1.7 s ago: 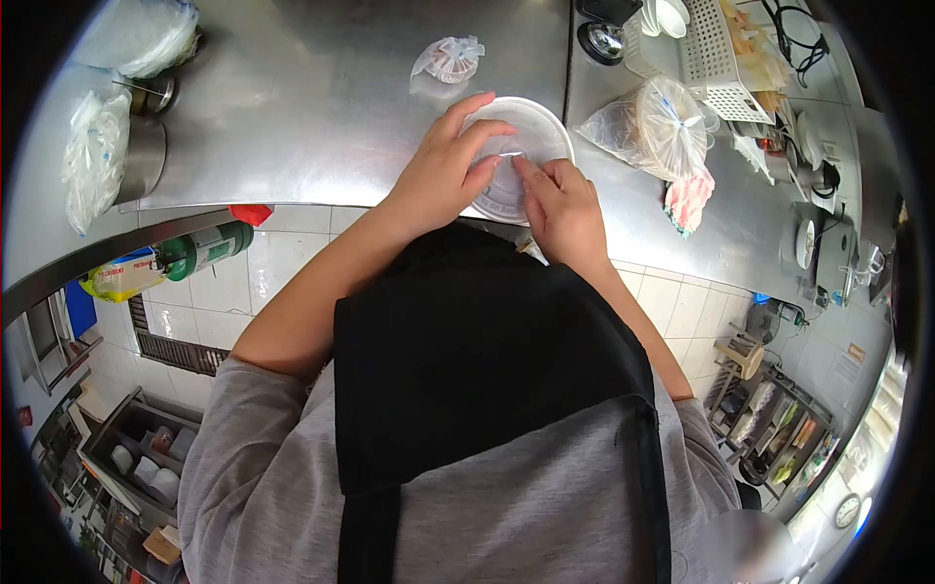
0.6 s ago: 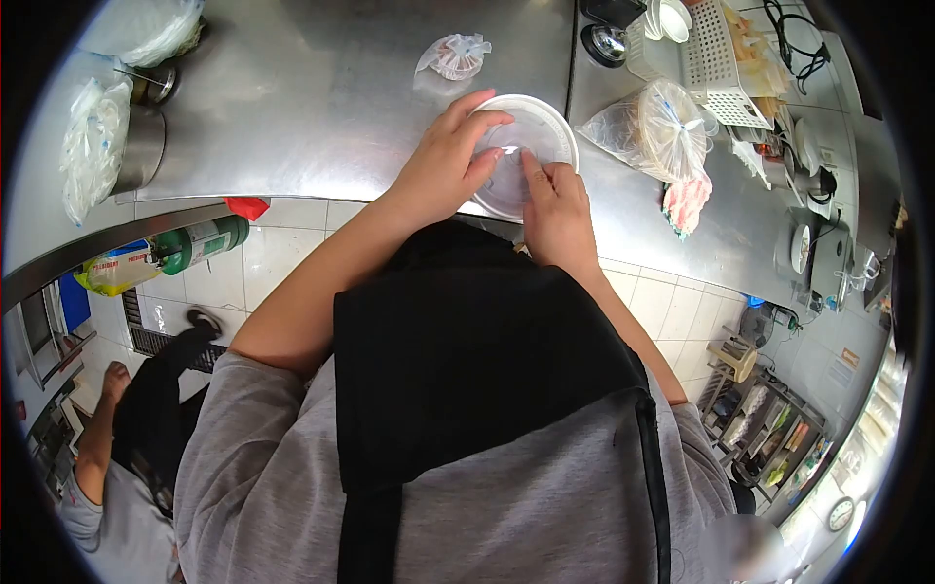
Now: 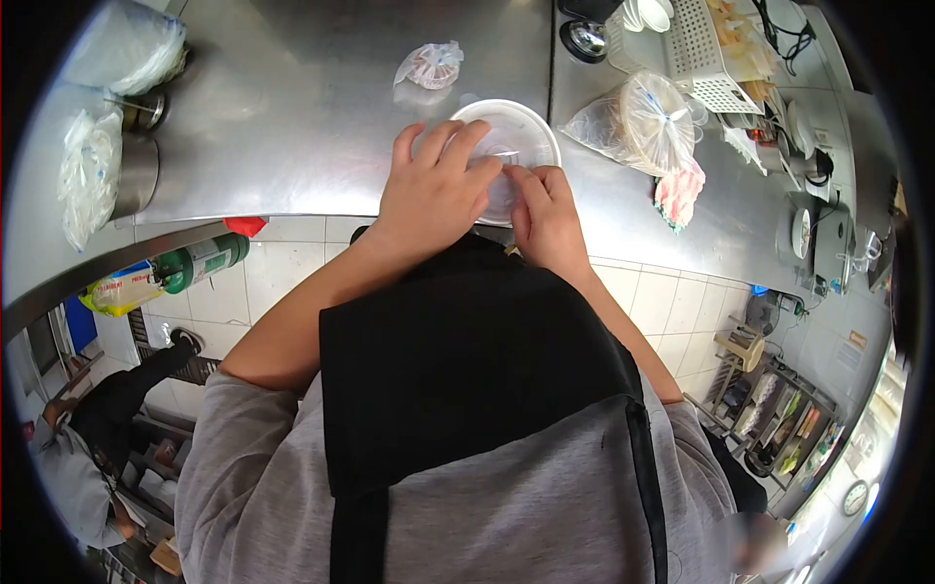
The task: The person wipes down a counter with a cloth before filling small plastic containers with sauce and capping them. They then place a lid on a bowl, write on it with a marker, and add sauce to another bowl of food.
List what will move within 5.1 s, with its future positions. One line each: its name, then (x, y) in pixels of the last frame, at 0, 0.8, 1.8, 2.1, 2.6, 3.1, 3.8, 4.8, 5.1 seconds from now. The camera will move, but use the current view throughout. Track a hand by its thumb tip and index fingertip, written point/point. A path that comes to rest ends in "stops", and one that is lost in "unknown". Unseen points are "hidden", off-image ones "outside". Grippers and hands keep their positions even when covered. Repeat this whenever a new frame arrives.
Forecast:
white paper bowl with clear lid: (497, 161) (497, 161) (497, 161) (497, 161) (502, 161) (510, 143) (522, 136) stops
left hand: (477, 188)/(496, 165) (465, 191)/(501, 166) (461, 197)/(494, 169) (467, 192)/(501, 161) (488, 170)/(477, 115) (475, 110)/(478, 91) (425, 155)/(399, 148) (455, 156)/(455, 147) (421, 154)/(429, 146)
right hand: (519, 205)/(512, 168) (522, 209)/(509, 167) (520, 207)/(515, 170) (520, 207)/(516, 172) (550, 197)/(569, 155) (567, 173)/(559, 140) (594, 242)/(592, 230) (667, 255)/(651, 244) (815, 173)/(820, 156)

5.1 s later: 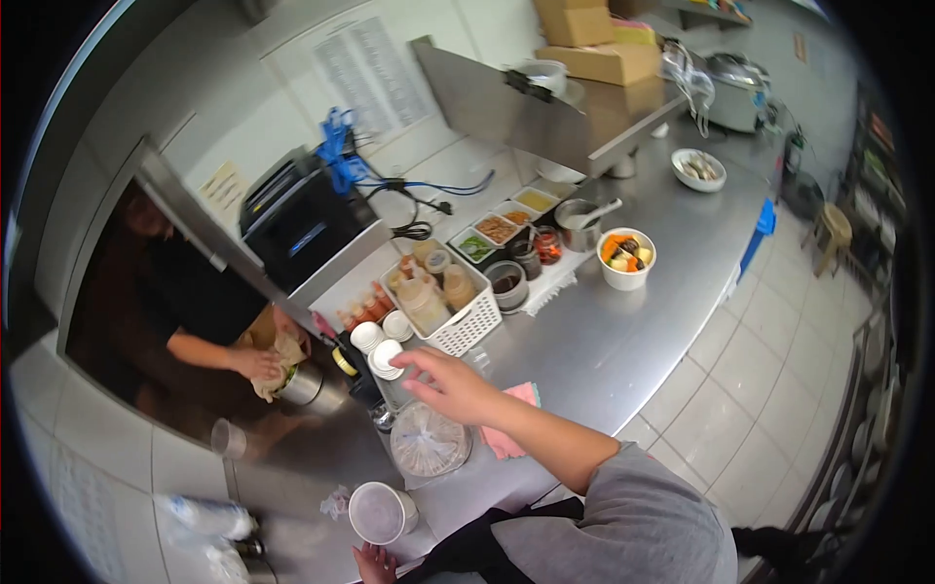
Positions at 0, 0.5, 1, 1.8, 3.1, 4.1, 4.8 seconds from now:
left hand: (354, 545)/(370, 534) (356, 447)/(359, 442) (353, 435)/(347, 426) (370, 554)/(359, 539) (366, 534)/(351, 522) stops
right hand: (408, 389)/(398, 369) (543, 358)/(551, 361) (552, 324)/(579, 300) (629, 326)/(632, 317) (349, 508)/(357, 510) stops

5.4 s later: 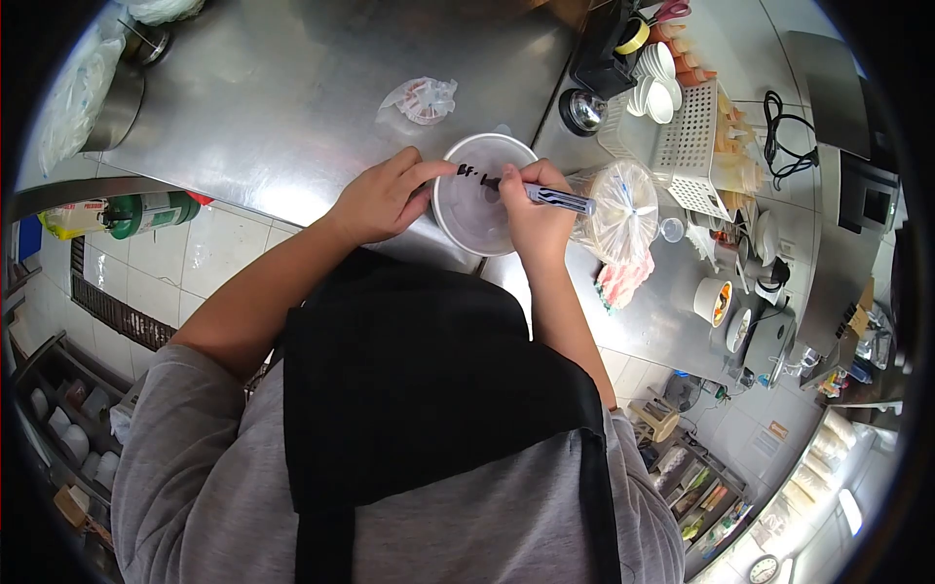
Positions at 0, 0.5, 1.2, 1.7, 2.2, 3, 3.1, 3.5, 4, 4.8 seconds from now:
white paper bowl with clear lid: (489, 194) (489, 194) (489, 194) (489, 194) (489, 194) (489, 194) (489, 194) (489, 194) (486, 195) (460, 189)
marker pen: (544, 194) (548, 193) (551, 192) (556, 194) (557, 196) (563, 199) (566, 200) (568, 197) (580, 196) (556, 199)
left hand: (425, 195)/(450, 167) (419, 194)/(449, 166) (421, 193)/(449, 166) (421, 194)/(449, 166) (421, 194)/(449, 166) (420, 195)/(448, 166) (420, 195)/(448, 166) (420, 195)/(449, 166) (416, 195)/(441, 168) (417, 207)/(417, 158)
right hand: (500, 169)/(512, 185) (506, 168)/(517, 186) (513, 165)/(524, 184) (517, 166)/(528, 188) (522, 171)/(532, 192) (525, 176)/(537, 196) (526, 175)/(538, 195) (533, 173)/(543, 194) (549, 172)/(551, 192) (516, 175)/(525, 195)

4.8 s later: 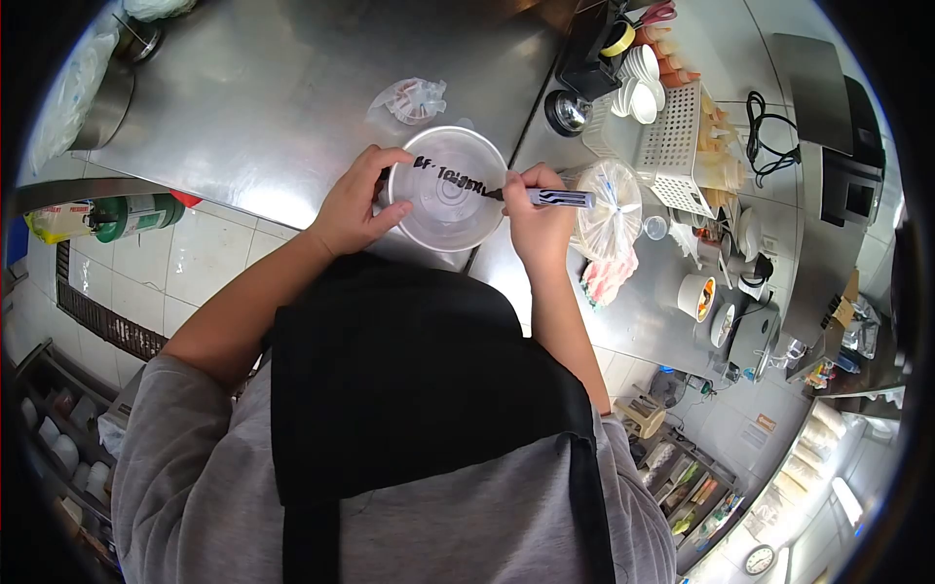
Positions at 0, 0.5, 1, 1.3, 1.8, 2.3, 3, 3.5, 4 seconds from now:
marker pen: (544, 197) (553, 193) (555, 195) (555, 194) (599, 275) (561, 333) (545, 304) (517, 279) (487, 236)
black marker cap: (383, 175) (383, 175) (384, 174) (384, 174) (469, 232) hidden hidden hidden hidden
paper bowl of vegetables: (698, 296) (698, 296) (698, 296) (698, 296) (698, 296) (698, 296) (700, 299) (693, 308) (565, 295)
left hand: (407, 206)/(407, 157) (407, 206)/(407, 157) (408, 204)/(407, 157) (408, 206)/(406, 158) (478, 260)/(503, 190) (545, 329)/(564, 305) (536, 319)/(525, 327) (511, 298)/(500, 302) (472, 248)/(463, 235)
right hand: (504, 174)/(513, 193) (516, 171)/(522, 190) (519, 174)/(528, 195) (523, 175)/(532, 193) (560, 229)/(561, 244) (581, 341)/(590, 323) (701, 314)/(691, 308) (692, 330)/(684, 326) (610, 316)/(600, 315)

